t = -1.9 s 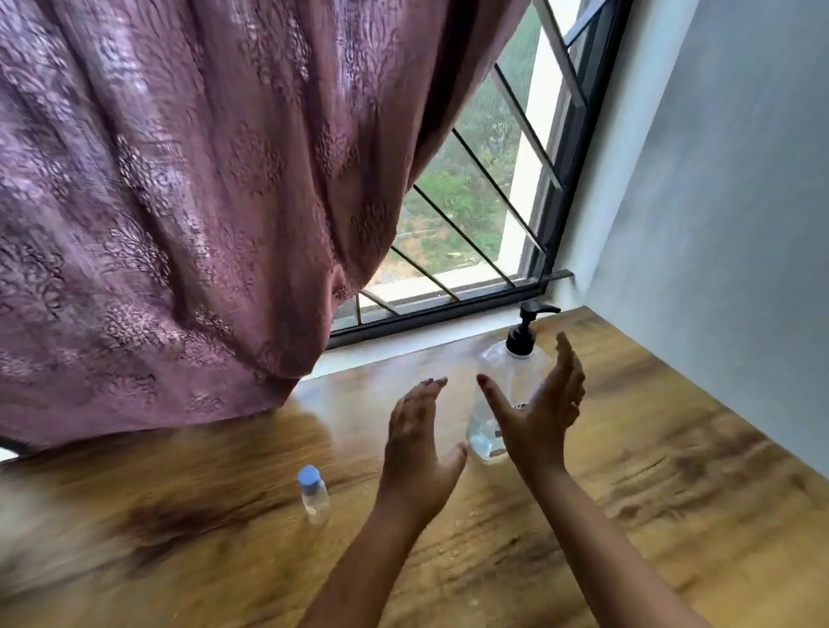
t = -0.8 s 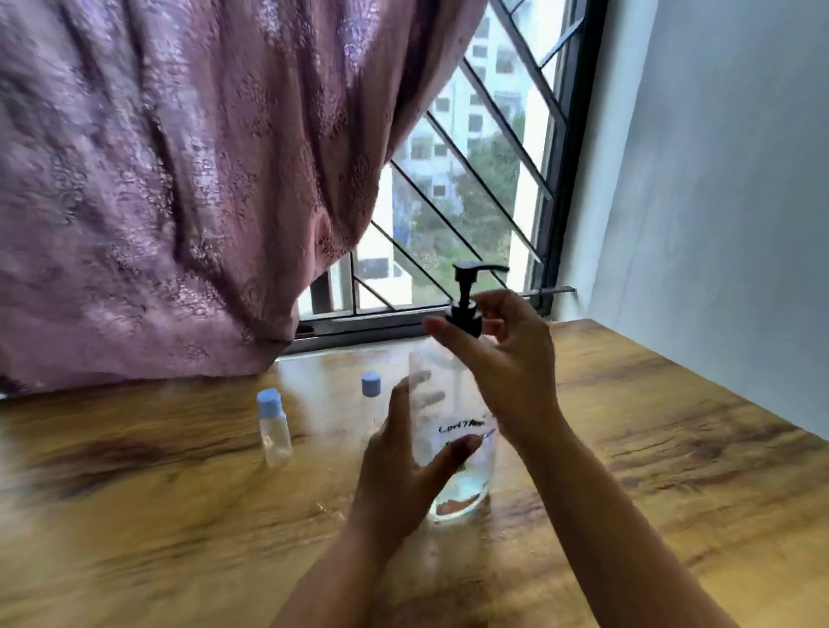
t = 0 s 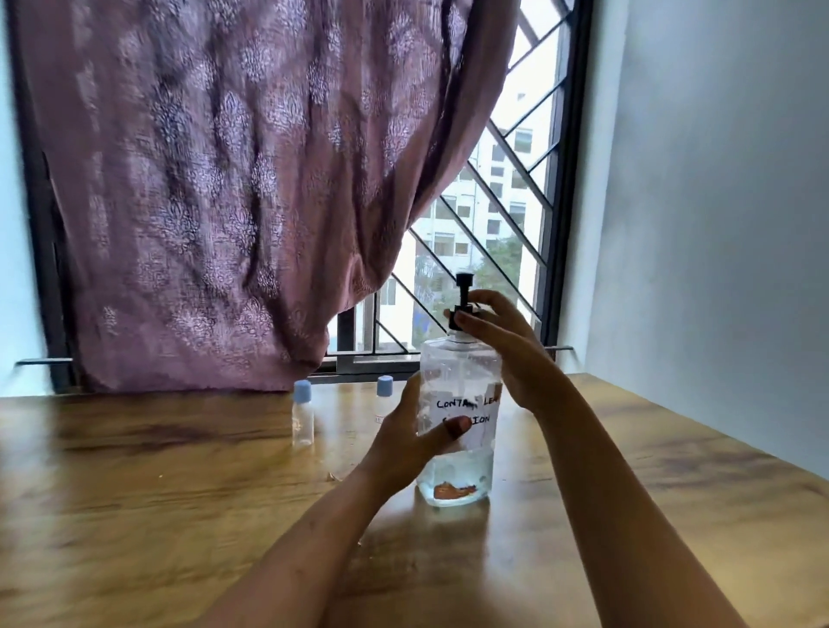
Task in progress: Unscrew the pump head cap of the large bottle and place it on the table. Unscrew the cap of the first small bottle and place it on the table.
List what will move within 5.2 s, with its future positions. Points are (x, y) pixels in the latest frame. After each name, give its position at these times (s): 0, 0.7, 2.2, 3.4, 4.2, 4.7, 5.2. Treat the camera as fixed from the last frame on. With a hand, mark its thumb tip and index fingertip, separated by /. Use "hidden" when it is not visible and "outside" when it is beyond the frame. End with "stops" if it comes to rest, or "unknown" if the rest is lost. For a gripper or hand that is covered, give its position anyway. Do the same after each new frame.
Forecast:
black pump head with tube: (464, 309) (466, 310) (471, 311) (559, 144) (536, 445) (539, 479) (539, 479)
left hand: (472, 420)/(448, 371) (471, 420)/(448, 368) (472, 420)/(450, 369) (473, 432)/(430, 378) (409, 404)/(401, 383) (401, 426)/(408, 402) (413, 434)/(418, 394)
right hand: (453, 318)/(459, 304) (455, 313)/(465, 307) (478, 310)/(462, 295) (526, 180)/(531, 152) (541, 451)/(517, 436) (542, 450)/(503, 410) (440, 412)/(478, 361)

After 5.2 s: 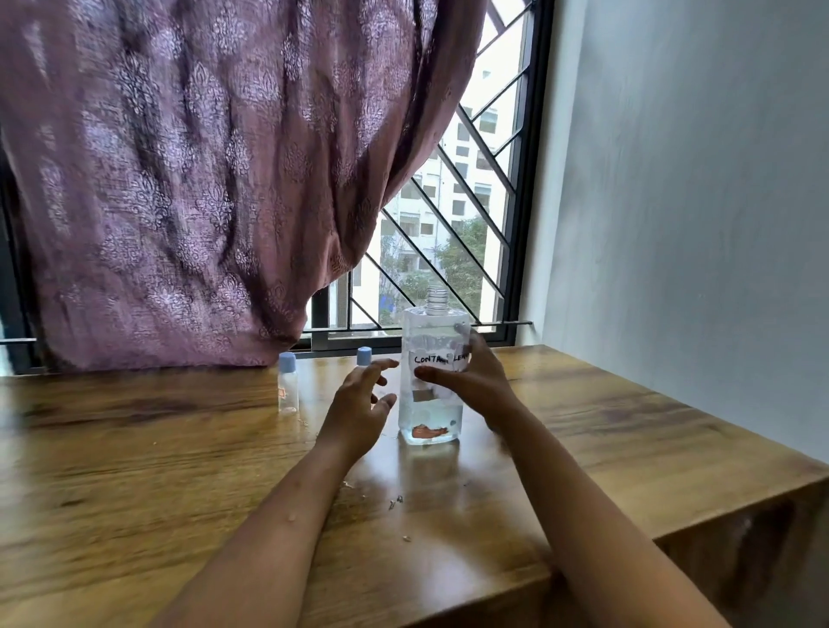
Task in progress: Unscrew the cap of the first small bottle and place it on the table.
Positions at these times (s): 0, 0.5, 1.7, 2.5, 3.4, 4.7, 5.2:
large clear labeled bottle: (434, 374) (472, 361) stops
small clear bottle: (364, 368) (364, 368) (379, 397) (385, 415) stops
small blue cap: (364, 355) (364, 355) (386, 369) (387, 378) stops
left hand: (393, 393)/(396, 359) (366, 396)/(367, 365) (395, 407)/(382, 396) (393, 418)/(386, 407) stops
right hand: (417, 372)/(449, 329) (451, 356)/(495, 318) (378, 375)/(382, 361) (373, 384)/(372, 353) (377, 388)/(376, 371) (379, 373)/(372, 369) (377, 378)/(370, 361)

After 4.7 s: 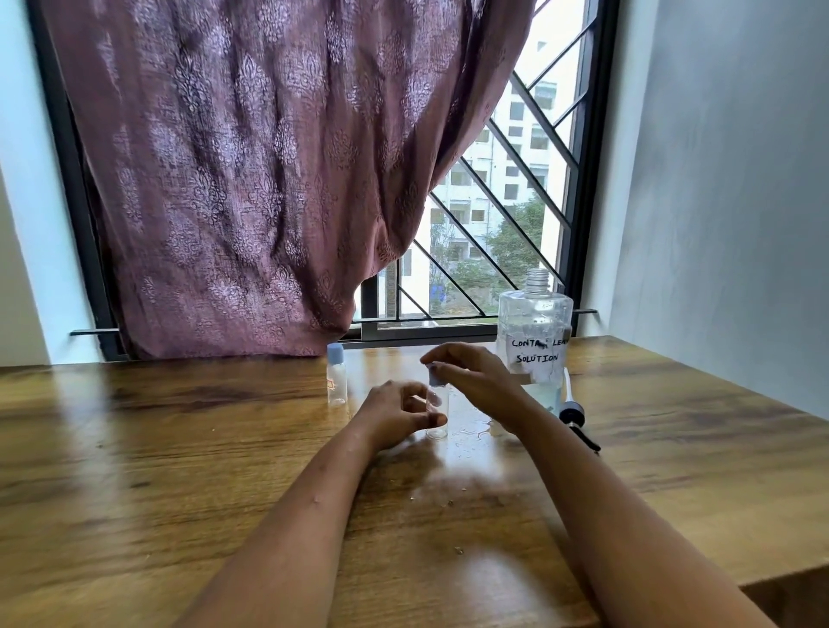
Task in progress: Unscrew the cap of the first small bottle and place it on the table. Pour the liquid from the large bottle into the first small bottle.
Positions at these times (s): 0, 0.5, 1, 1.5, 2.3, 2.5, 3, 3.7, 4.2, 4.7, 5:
large clear labeled bottle: (532, 352) (532, 352) (532, 352) (532, 352) (532, 352) (532, 352) (532, 352) (524, 353) (522, 363) (518, 371) (515, 370)
small blue cap: (437, 375) (437, 370) (438, 370) (454, 336) (447, 407) stops
left hand: (445, 417)/(439, 401) (444, 417)/(439, 401) (445, 418)/(439, 402) (445, 419)/(438, 403) (436, 415)/(426, 403) (437, 413)/(428, 401) (440, 414)/(433, 398) (443, 410)/(432, 385) (442, 407)/(427, 385) stops
right hand: (428, 367)/(421, 363) (427, 372)/(419, 354) (424, 376)/(418, 344) (437, 340)/(439, 328) (451, 404)/(450, 401) (454, 409)/(448, 399) (495, 323)/(488, 286) (493, 361)/(559, 303) (518, 394)/(508, 323) (517, 395)/(490, 328) (517, 396)/(485, 331)

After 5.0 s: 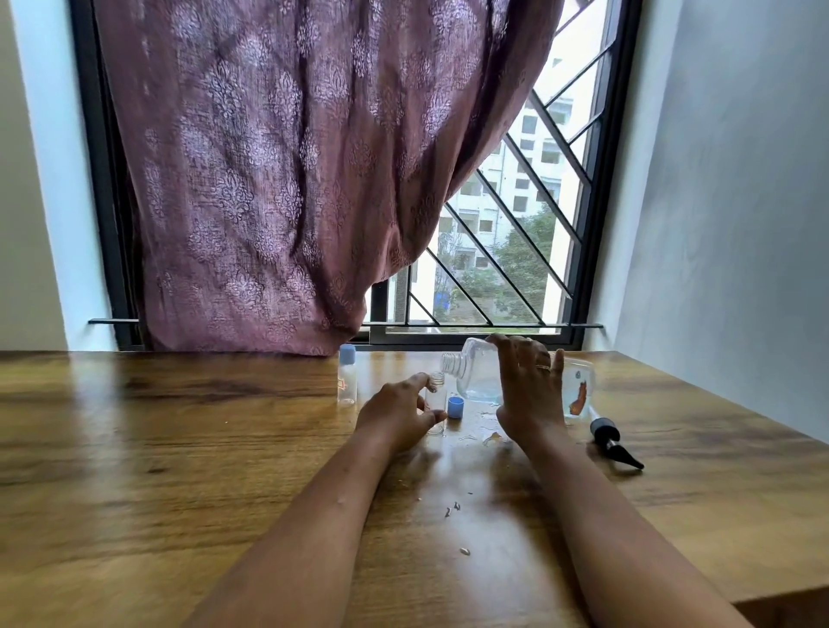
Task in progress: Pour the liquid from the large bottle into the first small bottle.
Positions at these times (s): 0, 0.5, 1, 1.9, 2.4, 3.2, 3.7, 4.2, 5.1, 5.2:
large clear labeled bottle: (523, 378) (523, 373) (524, 370) (526, 364) stops
right hand: (523, 405)/(496, 339) (524, 404)/(494, 338) (526, 401)/(492, 334) (528, 394)/(492, 330) (529, 388)/(492, 328) stops

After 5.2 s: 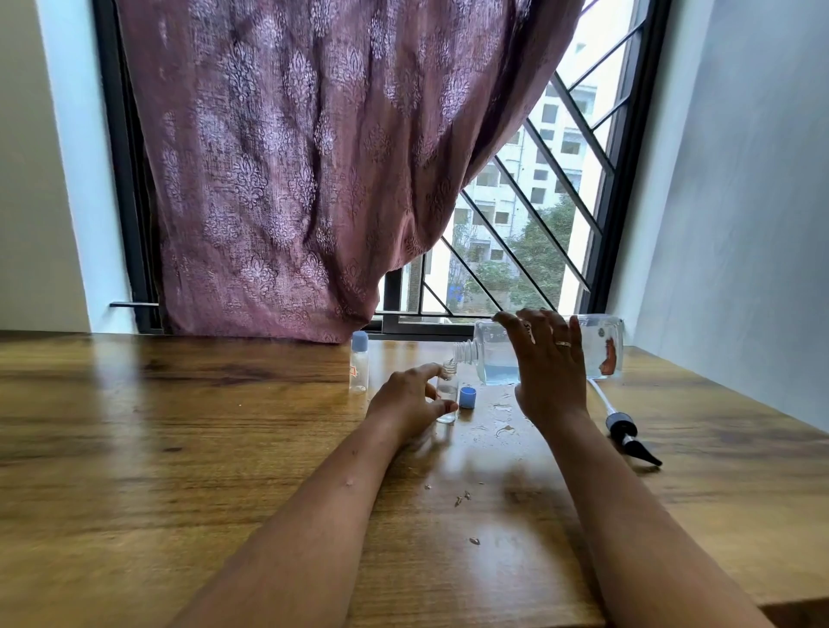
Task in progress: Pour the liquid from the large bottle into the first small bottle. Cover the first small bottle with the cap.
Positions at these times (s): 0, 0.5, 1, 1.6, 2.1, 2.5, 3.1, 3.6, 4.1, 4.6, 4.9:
small blue cap: (466, 398) (466, 398) (466, 398) (466, 398) (466, 398) (466, 398) (466, 398) (468, 375) (470, 350) (448, 359) (451, 357)
right hand: (544, 375)/(507, 316) (542, 375)/(507, 314) (542, 375)/(507, 314) (543, 378)/(506, 315) (525, 377)/(524, 302) (503, 347)/(585, 288) (520, 327)/(529, 283) (471, 401)/(456, 394) (463, 353)/(462, 341) (442, 360)/(452, 349) (436, 366)/(454, 349)

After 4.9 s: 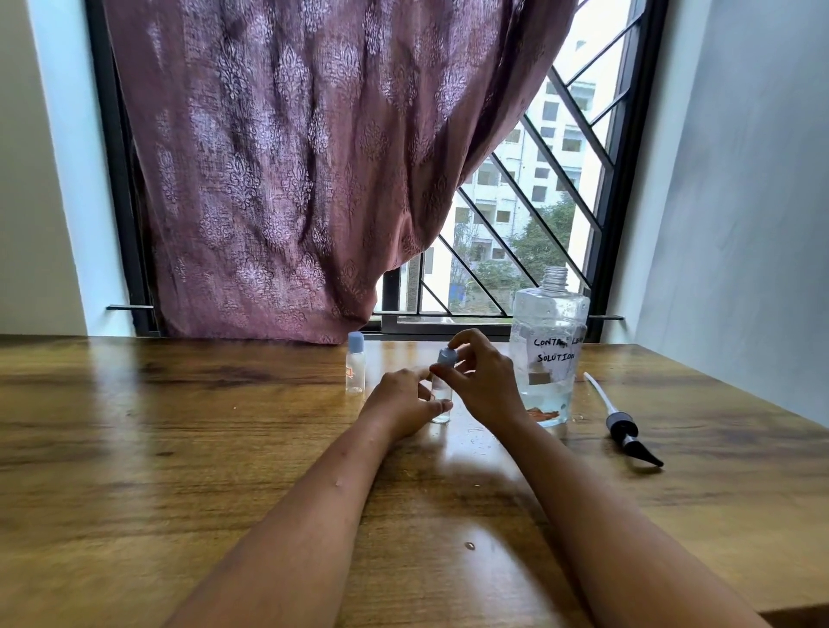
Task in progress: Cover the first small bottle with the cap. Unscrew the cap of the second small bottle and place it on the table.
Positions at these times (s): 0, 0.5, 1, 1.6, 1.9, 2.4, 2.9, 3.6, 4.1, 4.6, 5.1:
small clear bottle: (442, 394) (442, 393) (443, 394) (444, 395) (444, 395) (447, 397) (439, 386) (425, 371) (425, 366) (424, 359) (424, 359)
small blue cap: (447, 357) (444, 359) (445, 361) (450, 364) (446, 361) (451, 365) (440, 356) (426, 342) stops
small clear bottle: (355, 372) (355, 372) (355, 372) (355, 372) (355, 372) (355, 372) (356, 369) (357, 364) (421, 375) (434, 398) (434, 396)
small blue cap: (355, 342) (355, 342) (355, 342) (355, 342) (355, 342) (355, 342) (355, 342) (356, 342) (423, 343) (438, 363) (437, 361)
left hand: (452, 400)/(440, 373) (452, 400)/(442, 380) (454, 401)/(440, 375) (455, 404)/(448, 384) (454, 405)/(444, 386) (458, 406)/(447, 388) (392, 363)/(384, 348) (372, 369)/(344, 347) (433, 367)/(415, 356) (446, 403)/(435, 386) (447, 398)/(437, 385)
right hand: (432, 366)/(450, 349) (441, 363)/(438, 345) (430, 381)/(439, 340) (433, 384)/(446, 344) (439, 372)/(436, 350) (429, 376)/(445, 354) (422, 386)/(435, 366) (408, 380)/(430, 370) (433, 348)/(445, 331) (428, 366)/(434, 353) (421, 367)/(434, 348)

